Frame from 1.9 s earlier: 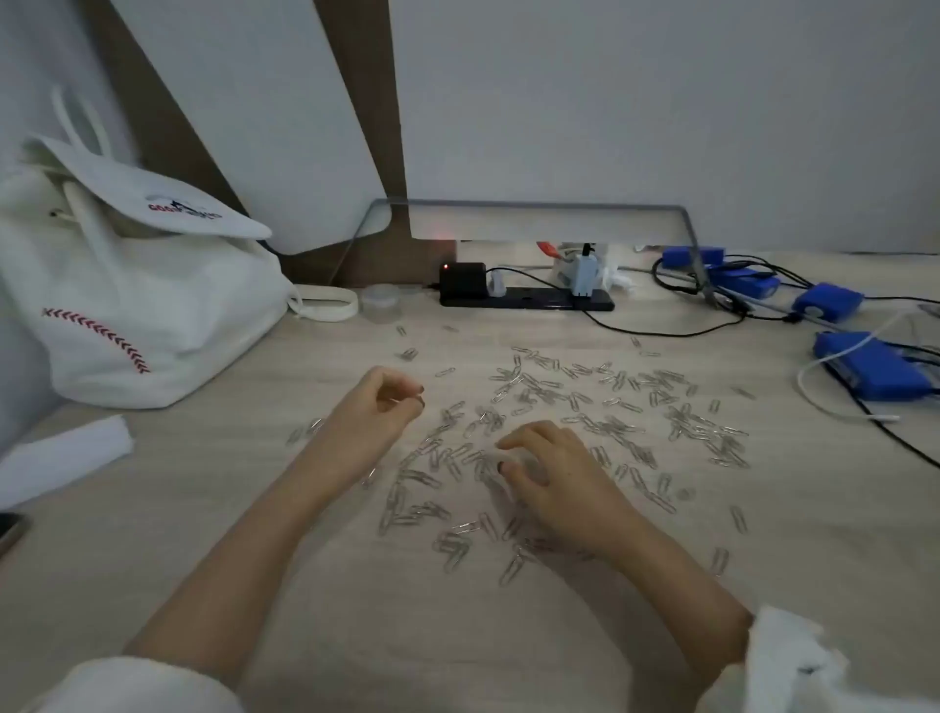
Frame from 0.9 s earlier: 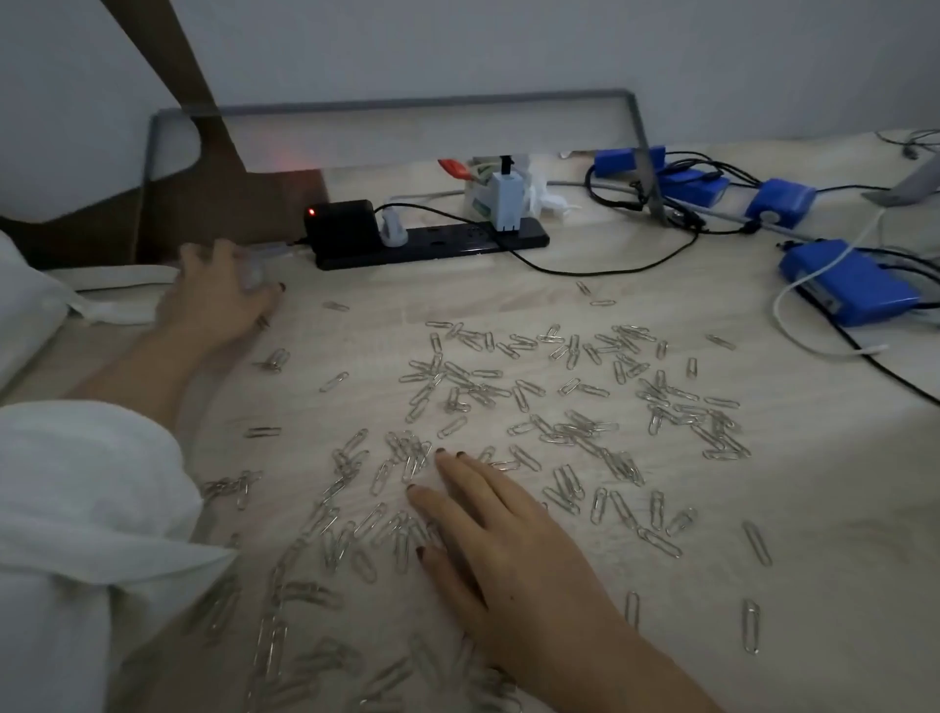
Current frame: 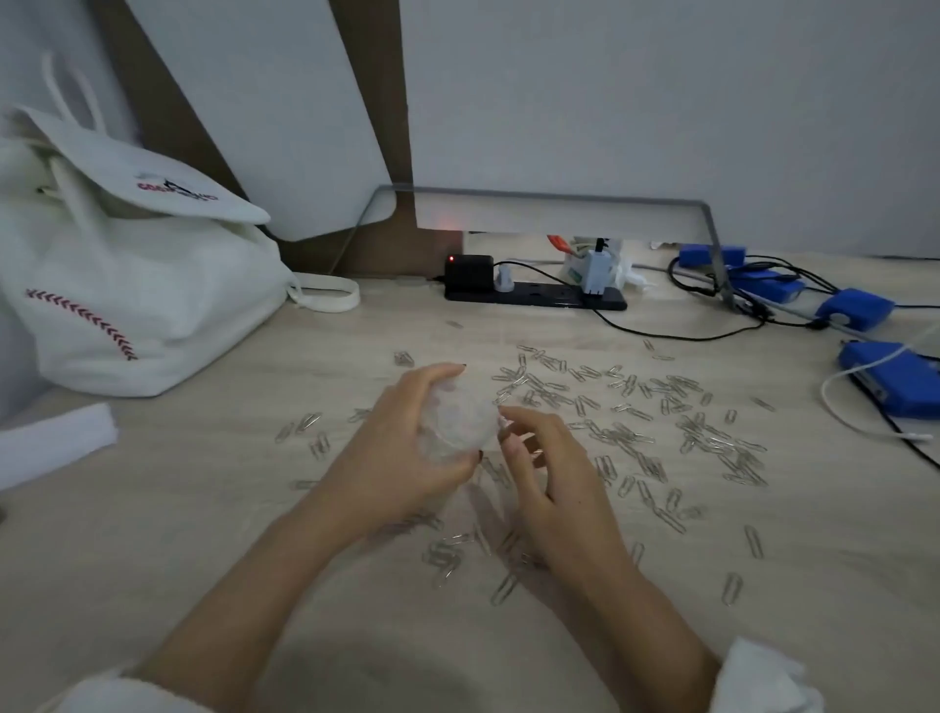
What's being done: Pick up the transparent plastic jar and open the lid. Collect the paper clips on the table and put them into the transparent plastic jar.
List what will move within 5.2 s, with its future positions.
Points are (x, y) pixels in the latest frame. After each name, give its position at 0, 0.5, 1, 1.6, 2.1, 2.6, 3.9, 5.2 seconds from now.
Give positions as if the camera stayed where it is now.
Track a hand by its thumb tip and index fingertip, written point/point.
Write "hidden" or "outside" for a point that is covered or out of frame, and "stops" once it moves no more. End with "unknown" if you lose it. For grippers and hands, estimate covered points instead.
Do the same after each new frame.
transparent plastic jar: (457, 422) (487, 490) (438, 460) (145, 379) (156, 376) (299, 407) (407, 446) (367, 433)
round transparent jar lid: (464, 413) (499, 475) (481, 456) (257, 436) hidden hidden (226, 448) (226, 448)
bunch of metal paper clips: hidden hidden hidden hidden hidden hidden (492, 485) (377, 424)
left hand: (487, 452)/(471, 362) (522, 519)/(502, 430) (474, 495)/(449, 404) (170, 358)/(129, 357) (182, 354)/(140, 346) (337, 410)/(289, 375) (436, 464)/(409, 414) (415, 447)/(390, 400)
right hand: (500, 435)/(489, 408) (503, 442)/(495, 442) (489, 463)/(481, 426) (224, 460)/(262, 407) (265, 454)/(266, 413) (400, 379)/(405, 375) (493, 484)/(476, 480) (387, 415)/(368, 417)

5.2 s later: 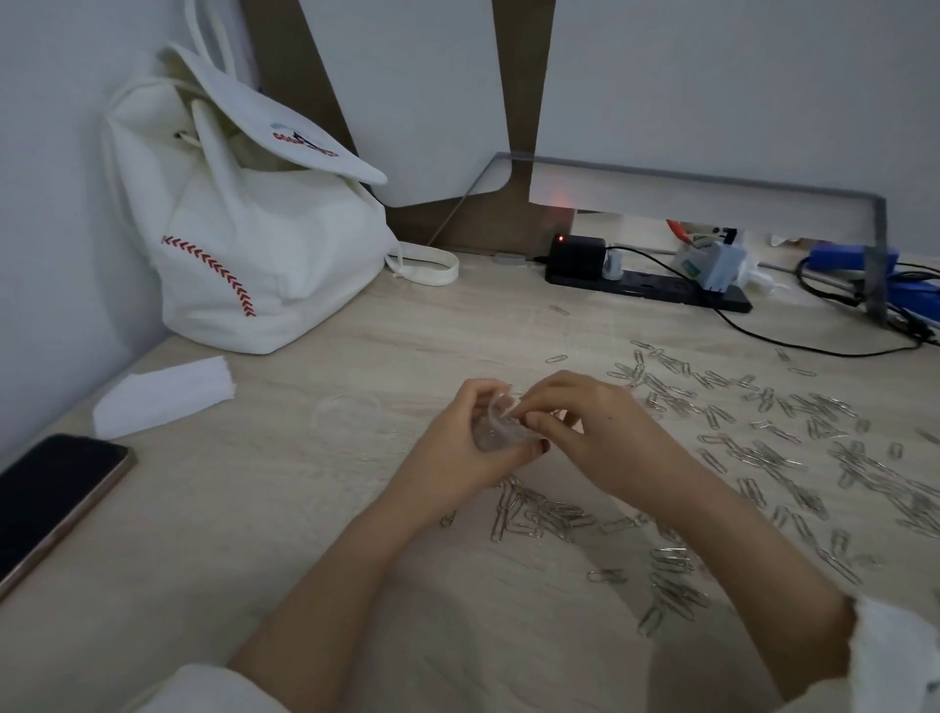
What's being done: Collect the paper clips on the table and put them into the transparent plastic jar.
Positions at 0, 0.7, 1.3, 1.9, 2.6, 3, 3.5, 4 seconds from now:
transparent plastic jar: (501, 423) (444, 377) (577, 454) (582, 457) (588, 461) (570, 461) (586, 461) (579, 455)
bunch of metal paper clips: hidden hidden (712, 527) (723, 522) (699, 449) (583, 443) hidden hidden
left hand: (553, 445)/(519, 389) (478, 385)/(439, 343) (610, 483)/(572, 413) (615, 487)/(580, 417) (622, 494)/(586, 417) (614, 491)/(589, 425) (618, 498)/(585, 425) (615, 490)/(580, 421)
right hand: (523, 406)/(499, 405) (488, 532)/(475, 490) (711, 584)/(688, 450) (686, 509)/(675, 496) (664, 438)/(660, 437) (582, 434)/(557, 430) (707, 497)/(684, 454) (730, 579)/(733, 489)

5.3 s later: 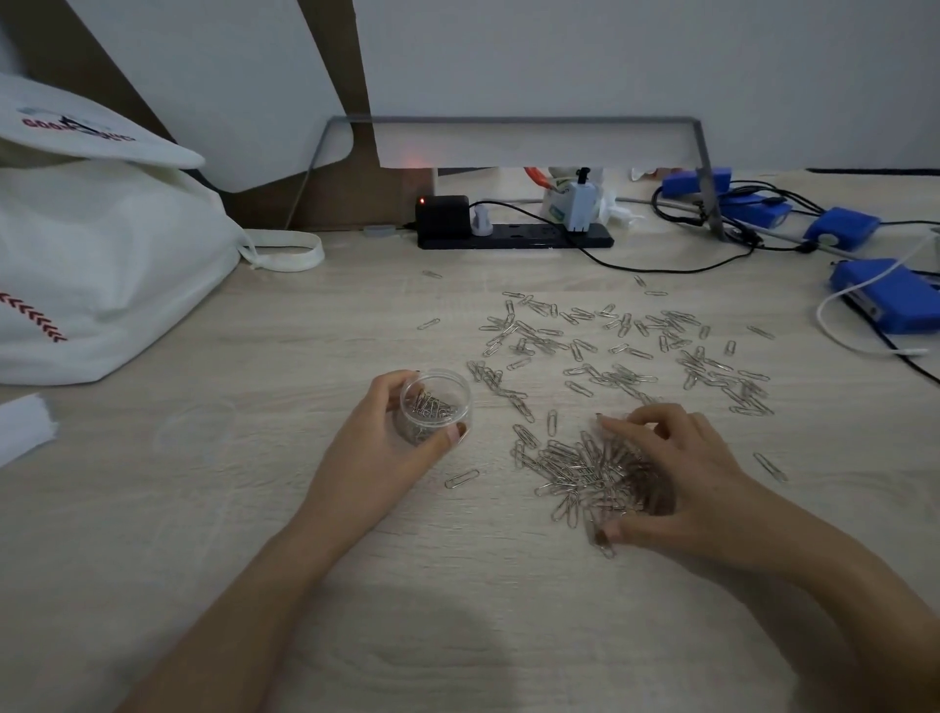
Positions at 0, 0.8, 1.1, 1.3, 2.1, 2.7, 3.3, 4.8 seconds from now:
transparent plastic jar: (432, 407) (443, 417) (442, 415) (443, 415) (441, 423) (445, 397) stops
bunch of metal paper clips: (605, 478) (569, 443) (576, 429) (590, 423) (452, 410) hidden hidden hidden
bunch of metal paper clips: hidden hidden hidden hidden hidden hidden (628, 427) (594, 422)
left hand: (463, 432)/(427, 377) (475, 444)/(443, 383) (477, 443)/(441, 382) (476, 441)/(441, 381) (478, 446)/(448, 382) (478, 417)/(438, 363) stops
right hand: (608, 540)/(581, 412) (557, 432)/(557, 430) (563, 420)/(561, 421) (569, 418)/(564, 422) (448, 395)/(429, 389) (733, 386)/(741, 365) (627, 465)/(616, 379) (571, 411)/(563, 414)

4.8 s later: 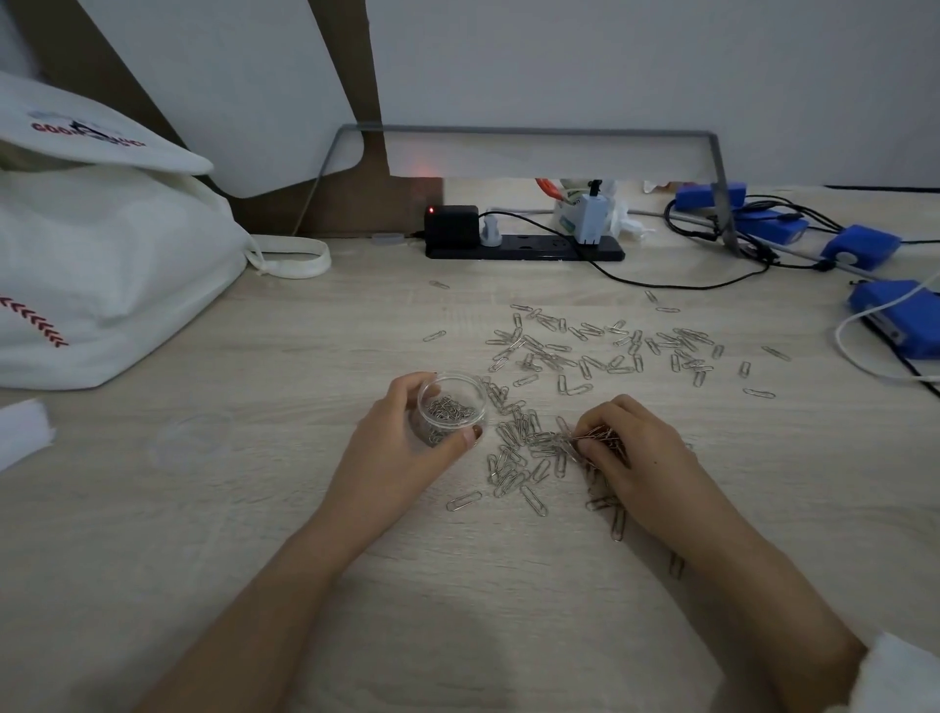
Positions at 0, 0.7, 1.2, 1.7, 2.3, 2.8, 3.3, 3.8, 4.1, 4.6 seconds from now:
transparent plastic jar: (448, 410) (464, 420) (453, 424) (460, 415) stops
bunch of metal paper clips: (602, 445) (519, 369) (465, 405) hidden hidden hidden hidden hidden hidden hidden
bunch of metal paper clips: hidden hidden hidden hidden hidden (599, 437) (570, 434) (549, 427) (567, 428) (555, 381)
left hand: (478, 435)/(445, 378) (499, 449)/(464, 385) (496, 449)/(463, 385) (490, 445)/(456, 385) (488, 439)/(457, 378) stops
right hand: (578, 433)/(570, 435) (489, 361)/(483, 361) (455, 387)/(449, 377) (577, 383)/(561, 379) (636, 363)/(639, 340) (576, 458)/(565, 402) (535, 451)/(551, 390) (528, 426)/(530, 407) (553, 418)/(552, 414) (523, 372)/(519, 377)

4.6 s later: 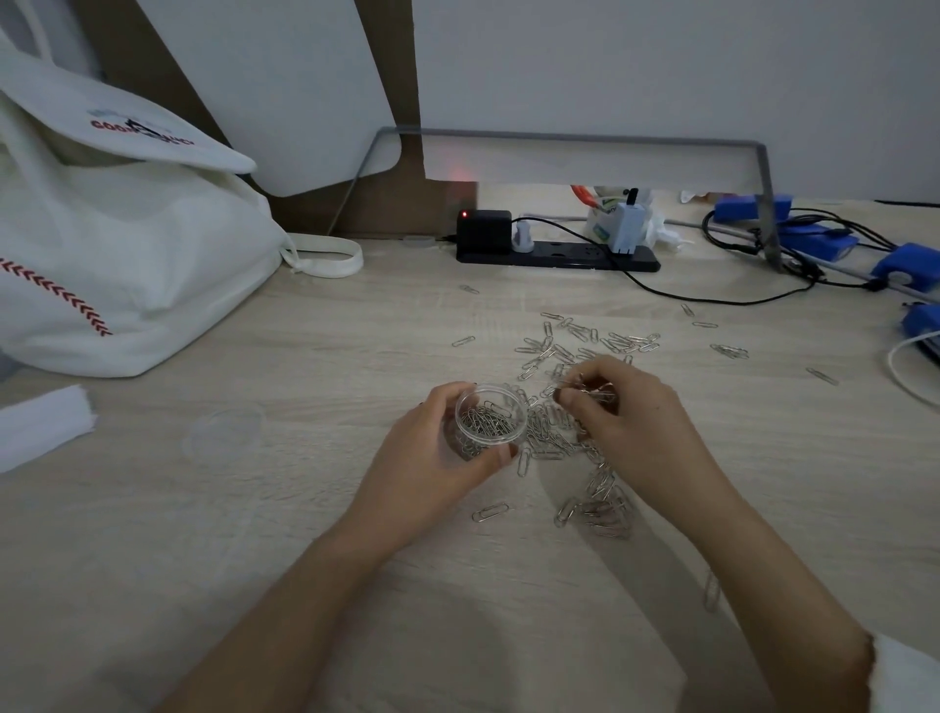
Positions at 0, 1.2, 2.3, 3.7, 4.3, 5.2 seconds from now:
transparent plastic jar: (488, 422) (468, 410) (472, 414) (470, 420) (462, 411) (469, 419)
bunch of metal paper clips: hidden (549, 400) (611, 459) (481, 408) hidden hidden
left hand: (520, 452)/(487, 386) (495, 435)/(463, 374) (508, 440)/(470, 380) (509, 440)/(474, 388) (492, 432)/(456, 376) (499, 446)/(466, 383)
right hand: (557, 384)/(553, 389) (524, 407)/(513, 371) (593, 457)/(578, 449) (502, 385)/(471, 378) (604, 468)/(600, 412) (650, 574)/(668, 447)

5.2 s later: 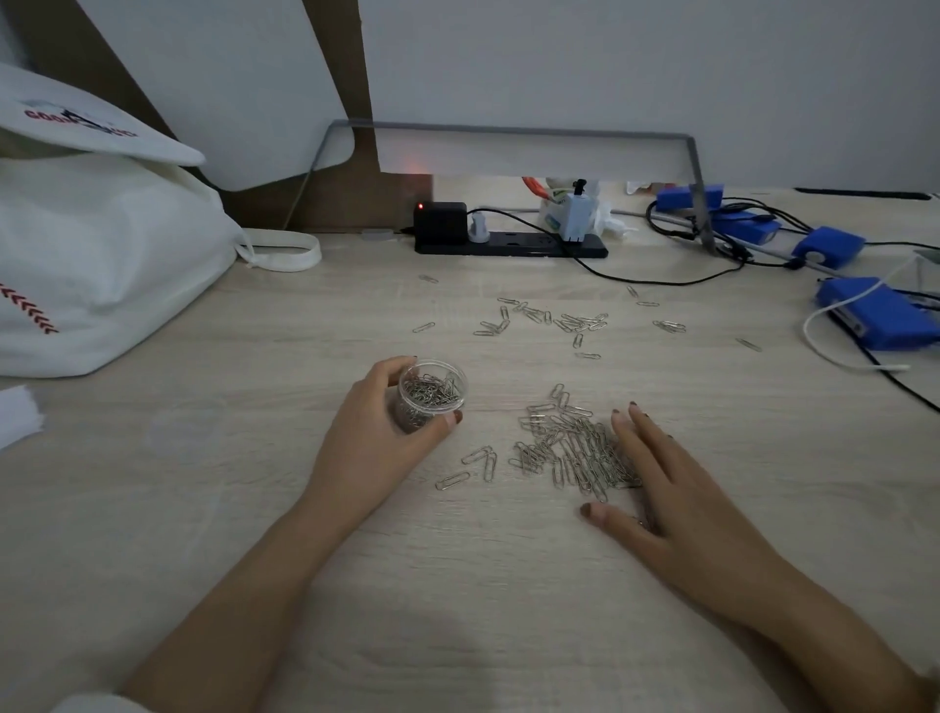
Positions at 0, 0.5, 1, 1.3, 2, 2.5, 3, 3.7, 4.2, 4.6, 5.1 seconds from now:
bunch of metal paper clips: (605, 456) (600, 441) (601, 440) (617, 431) (431, 393) hidden hidden hidden hidden hidden hidden
bunch of metal paper clips: hidden hidden (540, 433) (540, 433) hidden hidden (530, 438) (564, 433) (525, 379) (446, 384) hidden
left hand: (459, 419)/(425, 362) (467, 421)/(429, 368) (466, 424)/(435, 368) (470, 426)/(437, 369) (462, 429)/(442, 372) (474, 428)/(438, 370) stops
right hand: (595, 517)/(609, 408) (558, 446)/(599, 382) (585, 430)/(580, 427) (596, 420)/(589, 427) (426, 379)/(423, 377) (470, 378)/(456, 377) (490, 455)/(516, 382) (551, 426)/(529, 419) (503, 379)/(486, 366) (442, 376)/(419, 377) (473, 382)/(456, 378)

